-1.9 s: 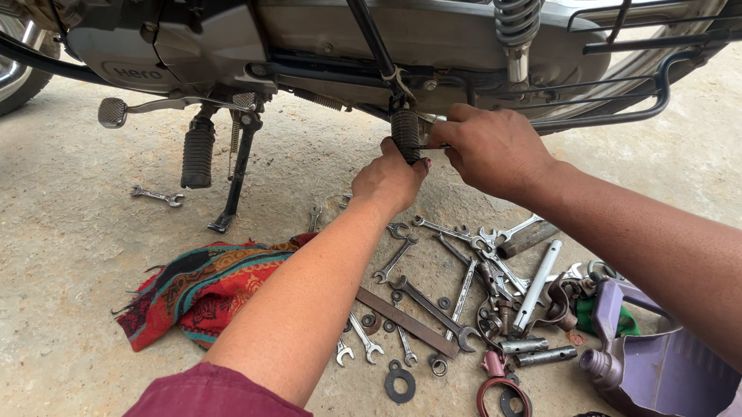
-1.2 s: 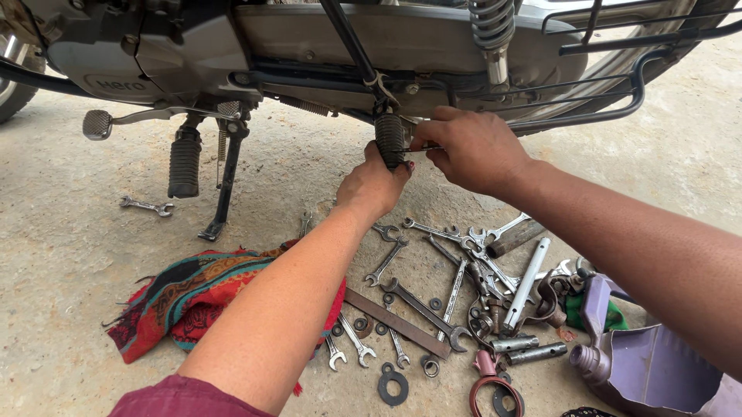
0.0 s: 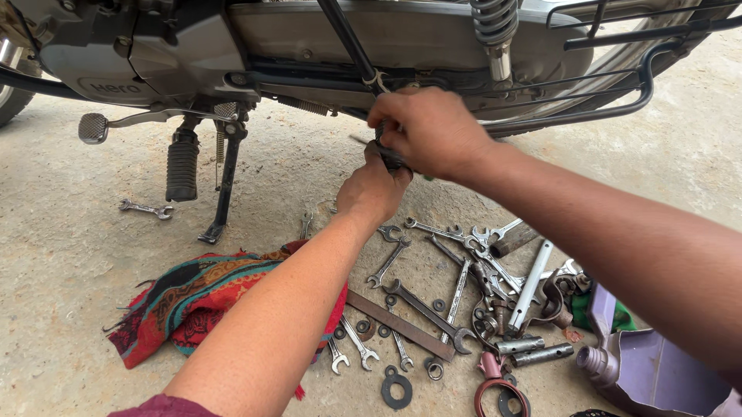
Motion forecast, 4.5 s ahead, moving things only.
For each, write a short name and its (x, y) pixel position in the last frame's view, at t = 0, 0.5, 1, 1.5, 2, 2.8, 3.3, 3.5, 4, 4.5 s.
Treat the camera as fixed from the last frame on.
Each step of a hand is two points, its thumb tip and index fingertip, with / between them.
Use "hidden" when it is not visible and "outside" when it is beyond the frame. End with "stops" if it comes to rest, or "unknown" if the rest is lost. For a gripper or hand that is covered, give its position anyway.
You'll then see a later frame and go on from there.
small screwdriver with green-black handle: (383, 151) (461, 214) (447, 208) (435, 203) (425, 198) (399, 74) (377, 105) (383, 103) (432, 134) (468, 138)
left hand: (408, 170)/(372, 150) (406, 171)/(372, 153) (409, 161)/(385, 160) (407, 163)/(373, 141) (416, 162)/(374, 140) (410, 159)/(377, 149) stops
right hand: (386, 140)/(381, 129) (401, 151)/(399, 143) (450, 231)/(443, 225) (456, 219)/(460, 214) (433, 202)/(425, 192) (395, 44)/(407, 82) (374, 82)/(385, 111) (384, 83)/(392, 111) (461, 102)/(446, 138) (502, 111)/(485, 135)

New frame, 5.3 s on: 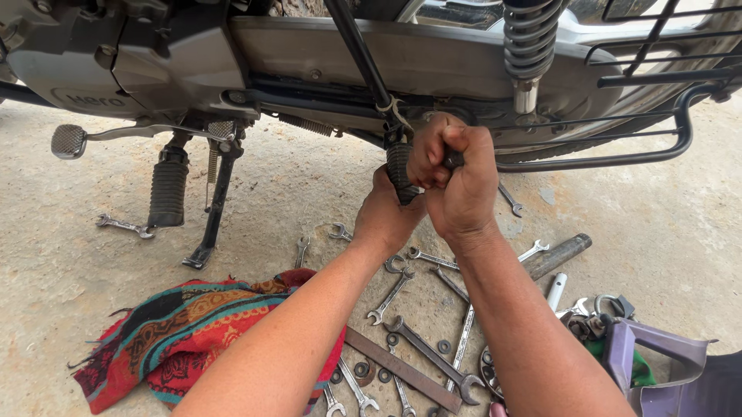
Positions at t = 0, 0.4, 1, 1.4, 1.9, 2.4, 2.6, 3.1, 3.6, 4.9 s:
small screwdriver with green-black handle: (445, 166) (491, 234) (482, 157) (488, 173) (507, 170) (490, 204) (498, 174) (475, 171) (466, 179) (412, 173)
left hand: (429, 198)/(389, 172) (431, 200)/(391, 173) (432, 200)/(400, 172) (431, 202)/(401, 179) (429, 202)/(403, 176) (432, 200)/(402, 176) (432, 202)/(404, 176) (428, 202)/(406, 176) (427, 201)/(410, 174) (427, 200)/(402, 170)
right hand: (458, 127)/(445, 159) (501, 202)/(490, 218) (502, 117)/(485, 141) (509, 148)/(491, 164) (528, 147)/(510, 160) (506, 172)/(492, 179) (524, 143)/(508, 149) (503, 140)/(489, 147) (504, 149)/(491, 152) (426, 133)/(406, 146)

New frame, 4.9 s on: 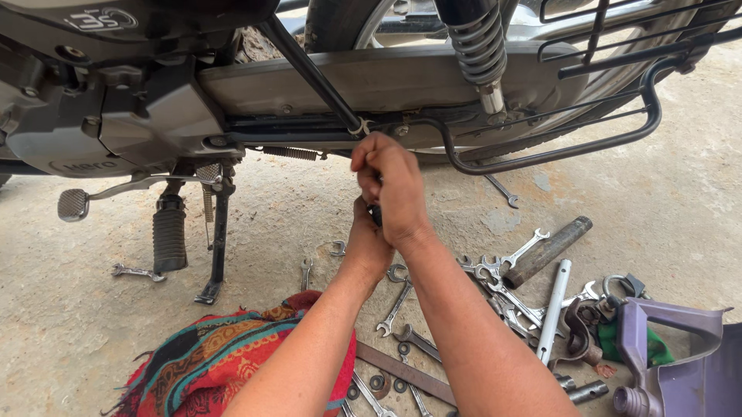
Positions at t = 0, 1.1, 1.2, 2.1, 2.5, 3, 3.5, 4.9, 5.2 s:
small screwdriver with green-black handle: (376, 191) (439, 188) (442, 186) (433, 180) (423, 178) (426, 171) (382, 168) (407, 197) (414, 201)
left hand: (403, 211)/(377, 185) (409, 213)/(376, 199) (409, 212)/(378, 200) (405, 208)/(381, 200) (406, 212)/(382, 203) (406, 214)/(379, 204) (409, 211)/(352, 199) (415, 215)/(393, 210) (414, 210)/(401, 196)
right hand: (382, 152)/(366, 167) (468, 156)/(456, 160) (471, 153)/(460, 155) (455, 143)/(440, 149) (441, 143)/(425, 148) (443, 135)/(428, 141) (379, 118)/(357, 135) (417, 201)/(403, 194) (423, 208)/(412, 198)

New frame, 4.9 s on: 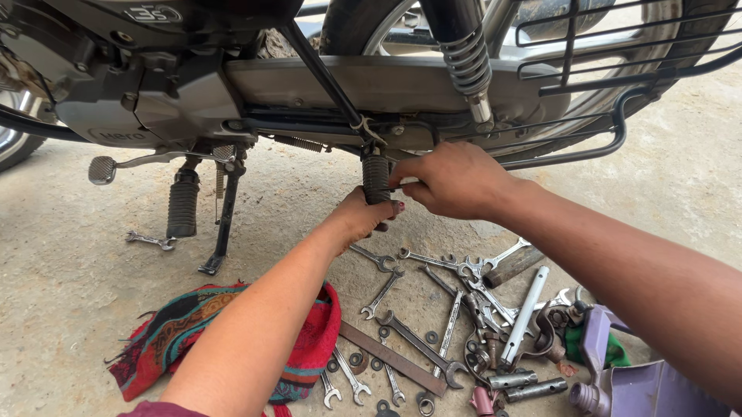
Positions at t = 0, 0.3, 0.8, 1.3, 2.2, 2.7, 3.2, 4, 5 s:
left hand: (408, 207)/(390, 203) (407, 202)/(397, 191) (406, 196)/(392, 195) (409, 200)/(381, 191) (401, 196)/(378, 193) (398, 201)/(372, 195) stops

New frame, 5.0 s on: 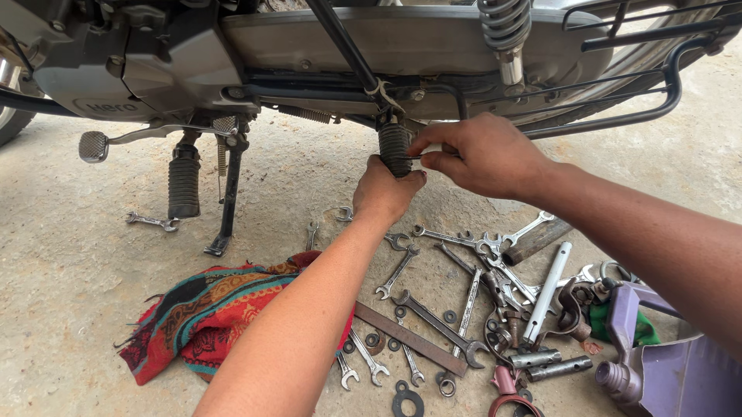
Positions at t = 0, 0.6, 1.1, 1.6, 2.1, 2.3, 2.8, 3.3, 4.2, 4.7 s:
small screwdriver with green-black handle: (415, 158) (432, 150) (470, 171) (440, 166) (435, 162) (431, 164) (425, 162) (430, 175) stops
left hand: (424, 178)/(388, 168) (427, 179)/(388, 169) (421, 181)/(397, 170) (425, 181)/(403, 167) stops
right hand: (425, 161)/(416, 150) (441, 157)/(436, 148) (476, 178)/(472, 168) (445, 172)/(441, 162) (443, 168)/(439, 163) (441, 172)/(437, 168) (430, 175)/(427, 170) (442, 187)/(437, 179) (429, 188)/(426, 176) (439, 182)/(430, 177)

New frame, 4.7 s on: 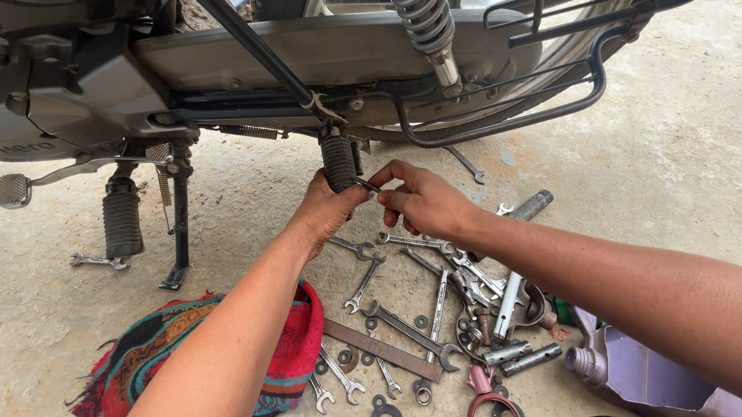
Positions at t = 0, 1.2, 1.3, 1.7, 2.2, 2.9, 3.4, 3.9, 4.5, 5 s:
small screwdriver with green-black handle: (371, 186) (372, 175) (374, 170) (365, 175) (363, 187) (371, 183) (365, 185) (378, 173) (359, 185) (362, 187)
left hand: (370, 193)/(351, 177) (371, 192)/(349, 179) (370, 190)/(341, 177) (366, 195)/(330, 186) (366, 195)/(341, 180) stops
right hand: (381, 196)/(374, 190) (384, 184)/(377, 171) (386, 175)/(379, 165) (383, 173)/(375, 172) (379, 193)/(371, 182) (383, 186)/(374, 180) (380, 188)/(373, 185) (377, 178)/(373, 169) (397, 210)/(376, 189) (382, 204)/(372, 186)

